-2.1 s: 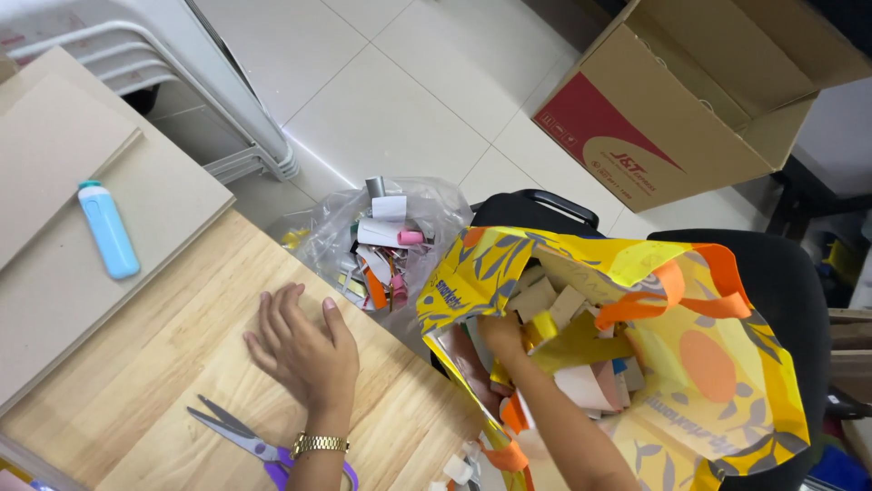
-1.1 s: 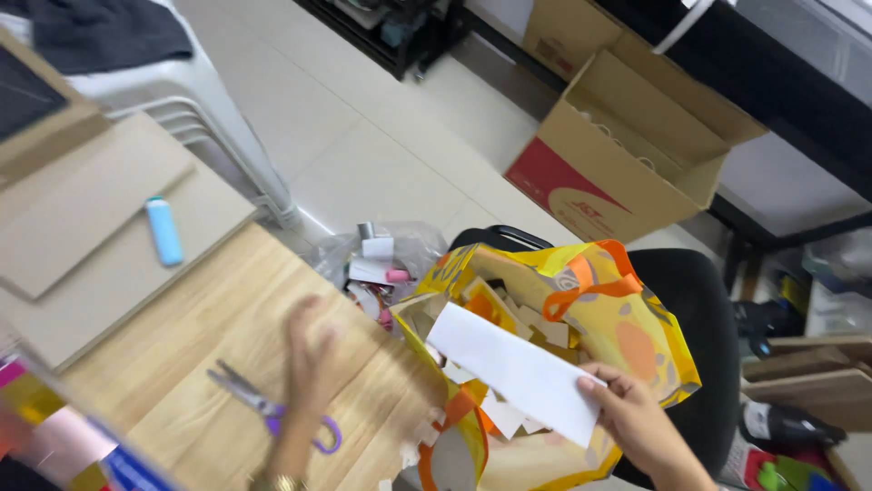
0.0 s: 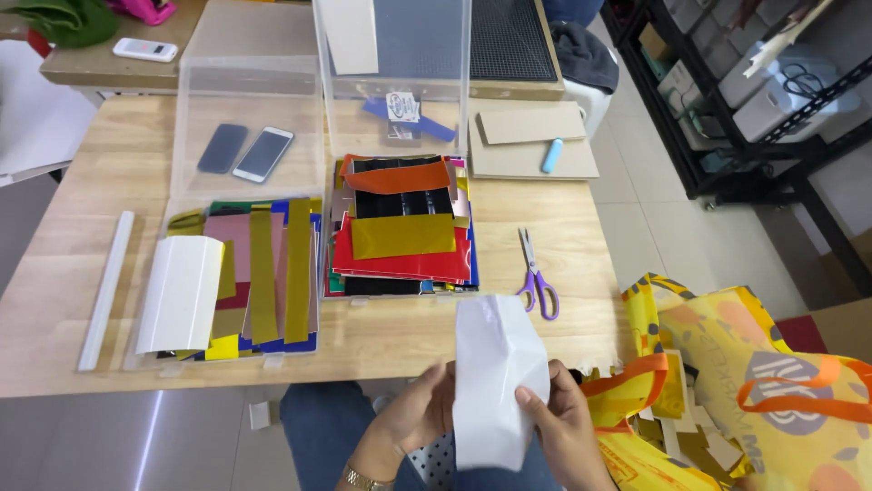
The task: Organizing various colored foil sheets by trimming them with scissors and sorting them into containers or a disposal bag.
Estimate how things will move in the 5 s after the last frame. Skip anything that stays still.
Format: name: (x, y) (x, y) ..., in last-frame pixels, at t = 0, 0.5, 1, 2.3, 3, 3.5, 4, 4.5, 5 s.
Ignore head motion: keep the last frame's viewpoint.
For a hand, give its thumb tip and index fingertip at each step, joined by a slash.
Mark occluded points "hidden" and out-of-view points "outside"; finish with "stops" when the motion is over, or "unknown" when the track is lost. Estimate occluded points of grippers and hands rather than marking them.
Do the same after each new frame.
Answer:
white glossy foil sheet: (499, 382) (496, 412) (452, 380) (477, 419) (421, 440) (365, 426) (400, 369) (421, 377) (415, 377)
purple-handled scissors: (534, 277) (534, 277) (534, 277) (534, 277) (534, 277) (530, 275) (520, 426) (505, 423) (509, 418)
left hand: (452, 365)/(491, 368) (465, 394)/(463, 366) (421, 360)/(406, 338) (427, 410)/(431, 400) (362, 433)/(385, 406) (304, 425)/(318, 407) (344, 372)/(346, 358) (366, 370)/(358, 354) (364, 371)/(353, 356)
right hand: (520, 389)/(533, 389) (514, 420)/(523, 383) (561, 383)/(565, 379) (507, 411)/(510, 412) (481, 437)/(471, 418) (529, 291)/(541, 288) (525, 426)/(514, 424) (524, 466)/(498, 419) (532, 464)/(503, 419)

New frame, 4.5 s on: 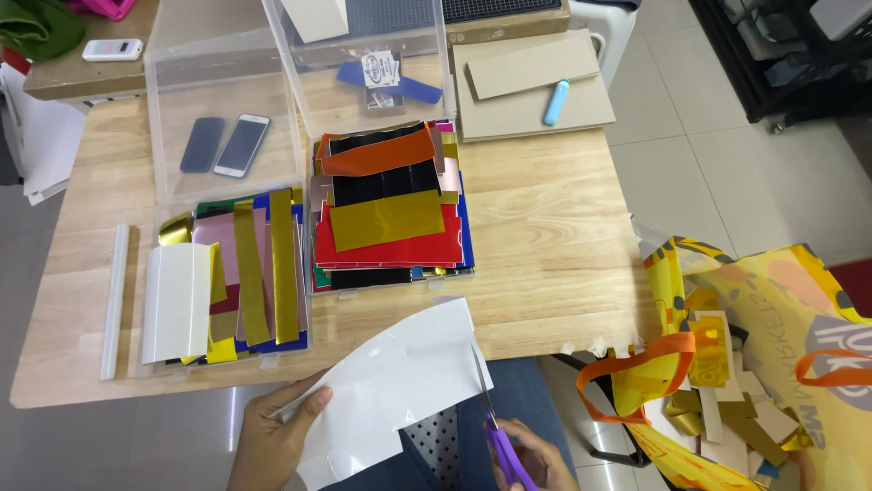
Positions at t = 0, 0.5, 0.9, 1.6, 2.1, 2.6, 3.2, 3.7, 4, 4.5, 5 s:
white glossy foil sheet: (392, 386) (386, 386) (389, 388) (387, 383) (403, 392) (409, 392) (423, 379) (436, 341) (441, 319) (426, 268) (429, 297)
purple-handled scissors: (493, 426) (495, 420) (496, 418) (496, 417) (499, 418) (505, 414) (511, 386) (521, 326) (527, 302) (510, 308) (501, 333)
left hand: (327, 387)/(324, 365) (325, 388)/(320, 367) (327, 389)/(326, 369) (326, 392)/(328, 373) (340, 395)/(342, 375) (348, 396)/(346, 375) (363, 383)/(355, 359) (385, 335)/(359, 325) (398, 306)/(377, 304) (392, 285)/(386, 282) (401, 354)/(401, 335)
right hand: (506, 480)/(487, 421) (511, 482)/(489, 423) (514, 479)/(490, 426) (504, 479)/(495, 425) (505, 475)/(498, 424) (505, 470)/(502, 420) (509, 432)/(504, 390) (518, 371)/(508, 339) (519, 343)/(514, 314) (501, 338)/(496, 318) (457, 360)/(477, 332)

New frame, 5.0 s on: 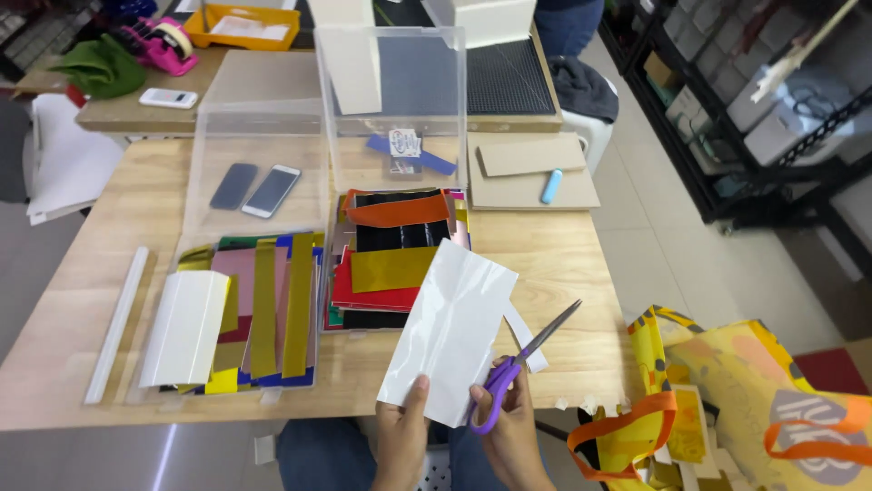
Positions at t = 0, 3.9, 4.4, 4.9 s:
white glossy foil sheet: (450, 331) (407, 362) (433, 369) (437, 368)
purple-handled scissors: (518, 361) hidden hidden (499, 444)
left hand: (422, 380)/(419, 366) (410, 404)/(403, 376) (435, 406)/(429, 382) (438, 404)/(429, 386)

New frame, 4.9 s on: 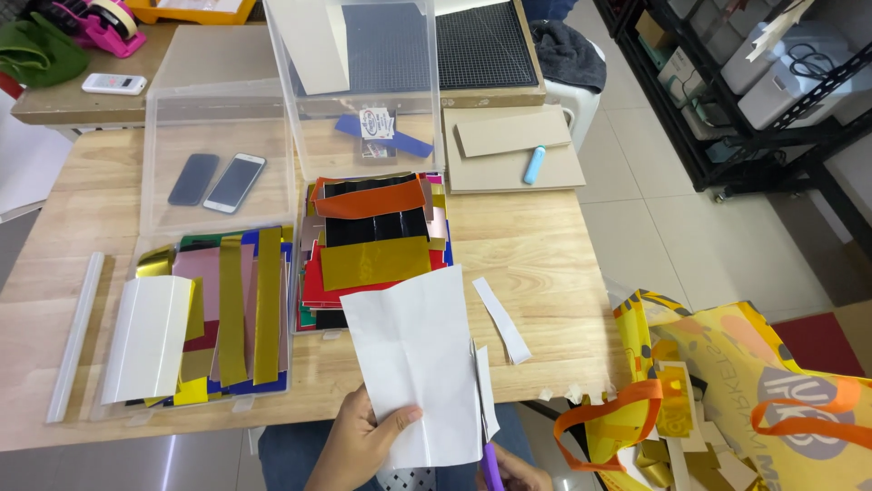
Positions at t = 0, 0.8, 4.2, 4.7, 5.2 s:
white glossy foil sheet: (416, 366) (449, 316) hidden (521, 289) (526, 300)
purple-handled scissors: (485, 436) (494, 366) hidden hidden hidden
narrow white foil strips: (501, 321) (501, 321) (586, 222) (631, 276) (615, 283)
left hand: (417, 405)/(408, 384) (450, 340)/(443, 324) unknown
right hand: (495, 482)/(483, 439) (485, 399)/(487, 370) (588, 232)/(589, 233) (625, 272)/(630, 283) (611, 278)/(619, 281)

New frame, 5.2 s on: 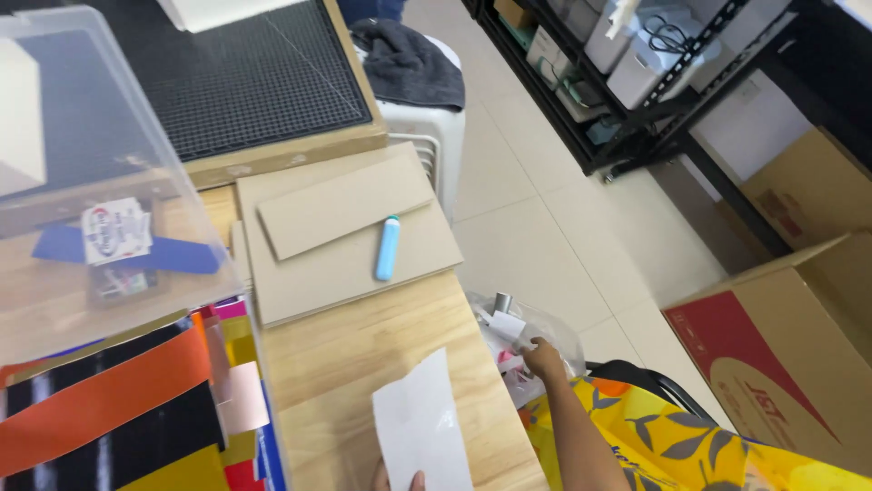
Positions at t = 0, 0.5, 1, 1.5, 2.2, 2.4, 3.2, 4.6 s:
white glossy foil sheet: (422, 430) outside outside outside outside outside outside outside
left hand: (420, 469)/(388, 451) outside outside outside outside outside outside outside
right hand: (521, 343)/(531, 338) (489, 462)/(491, 427) outside outside outside outside outside outside

